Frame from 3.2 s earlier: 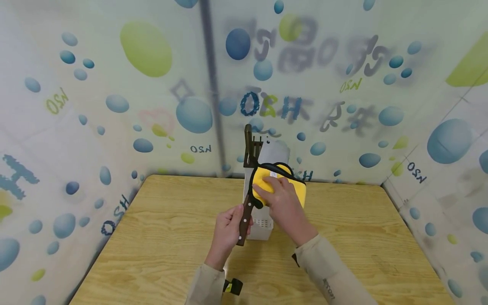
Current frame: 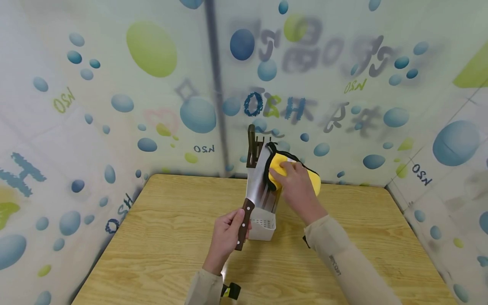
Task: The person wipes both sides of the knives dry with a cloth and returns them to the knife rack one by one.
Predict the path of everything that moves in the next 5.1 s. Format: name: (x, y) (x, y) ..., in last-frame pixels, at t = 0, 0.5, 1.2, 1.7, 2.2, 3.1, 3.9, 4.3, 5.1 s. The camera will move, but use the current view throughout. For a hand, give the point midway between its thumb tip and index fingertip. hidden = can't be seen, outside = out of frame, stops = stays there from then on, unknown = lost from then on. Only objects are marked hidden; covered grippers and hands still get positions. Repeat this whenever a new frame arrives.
steel cleaver with brown wooden handle: (255, 189) (253, 190) (250, 194) (249, 194) (252, 189) (260, 192) (268, 194) (268, 194) (262, 200)
yellow cloth with black trim: (291, 172) (286, 178) (279, 184) (280, 187) (288, 187) (286, 171) (289, 159) (281, 163) (269, 174)
left hand: (244, 214) (243, 214) (243, 213) (242, 213) (242, 211) (250, 216) (255, 218) (255, 216) (252, 213)
right hand: (274, 175) (264, 187) (256, 191) (259, 194) (269, 192) (277, 177) (282, 160) (277, 163) (260, 179)

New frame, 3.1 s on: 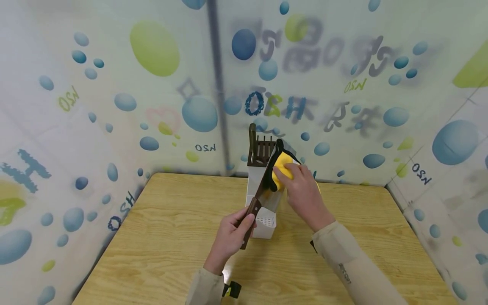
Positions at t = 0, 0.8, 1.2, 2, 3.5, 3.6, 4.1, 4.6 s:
steel cleaver with brown wooden handle: (261, 190) (269, 192) (269, 192) (263, 198) (258, 208) (258, 208) (260, 207) (263, 200)
yellow cloth with black trim: (287, 169) (289, 157) (281, 161) (269, 172) (275, 186) (275, 186) (277, 183) (280, 179)
left hand: (251, 214) (256, 215) (256, 213) (253, 210) (263, 205) (263, 206) (265, 212) (264, 214)
right hand: (277, 175) (282, 158) (277, 161) (261, 177) (265, 195) (265, 195) (268, 190) (276, 181)

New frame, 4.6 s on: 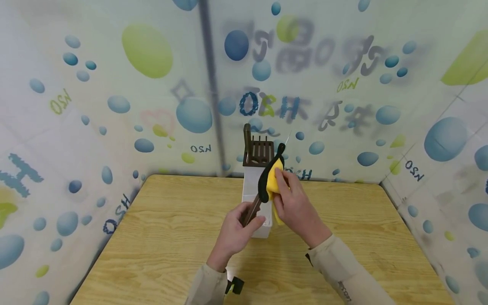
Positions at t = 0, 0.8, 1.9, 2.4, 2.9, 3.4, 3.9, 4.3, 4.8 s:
steel cleaver with brown wooden handle: (258, 200) (265, 190) (268, 190) (267, 189) (263, 189) stops
yellow cloth with black trim: (274, 178) (284, 170) (301, 160) (304, 157) (305, 156) (306, 153) (302, 151) (299, 162) (301, 168)
left hand: (259, 214) (257, 214) (256, 217) (255, 216) (251, 217) (248, 218) stops
right hand: (270, 181) (281, 172) (299, 159) (304, 156) (304, 154) (302, 153) (300, 150) (289, 162) (282, 169)

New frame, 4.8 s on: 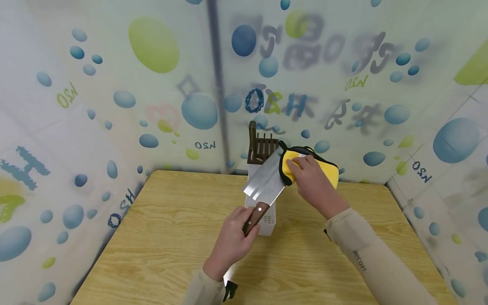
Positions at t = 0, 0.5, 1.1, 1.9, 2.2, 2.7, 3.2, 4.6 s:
steel cleaver with brown wooden handle: (266, 186) (265, 187) (264, 188) (264, 187) (261, 187) (257, 188) (255, 189) (268, 192)
yellow cloth with black trim: (307, 167) (300, 176) (296, 175) (297, 171) (293, 178) (289, 183) (288, 188) (298, 173)
right hand: (288, 167) (277, 178) (281, 175) (282, 172) (274, 179) (269, 185) (266, 191) (279, 171)

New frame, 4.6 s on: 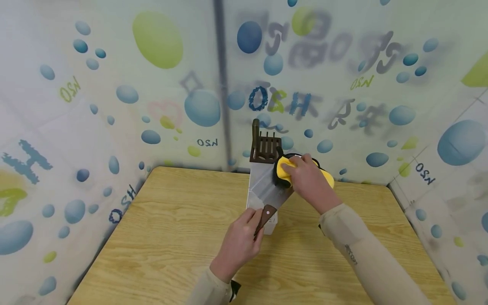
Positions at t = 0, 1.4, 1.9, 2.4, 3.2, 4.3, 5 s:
steel cleaver with brown wooden handle: (271, 191) (269, 193) (264, 196) (262, 199) (259, 201) (259, 188) (258, 191)
yellow cloth with black trim: (301, 173) (300, 176) (294, 181) (290, 186) (283, 189) (285, 196) (289, 191)
right hand: (282, 170) (278, 173) (270, 180) (265, 186) (260, 194) (262, 203) (268, 197)

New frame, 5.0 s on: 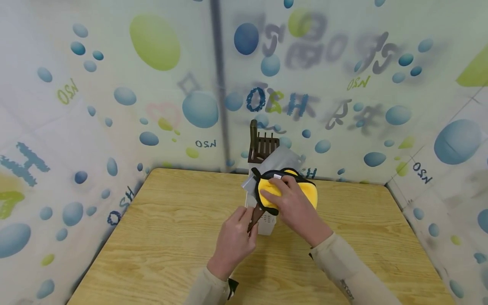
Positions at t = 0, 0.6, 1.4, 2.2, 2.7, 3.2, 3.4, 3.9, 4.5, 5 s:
steel cleaver with brown wooden handle: (256, 191) (261, 192) (261, 203) (261, 196) (266, 192) (267, 191) (268, 190) (268, 190) (264, 192) (258, 193)
yellow cloth with black trim: (287, 191) (294, 184) (284, 188) (289, 185) (297, 179) (301, 173) (303, 172) (302, 173) (295, 184) (288, 191)
right hand: (266, 197) (273, 187) (260, 191) (267, 188) (273, 180) (280, 173) (284, 169) (283, 172) (274, 184) (267, 193)

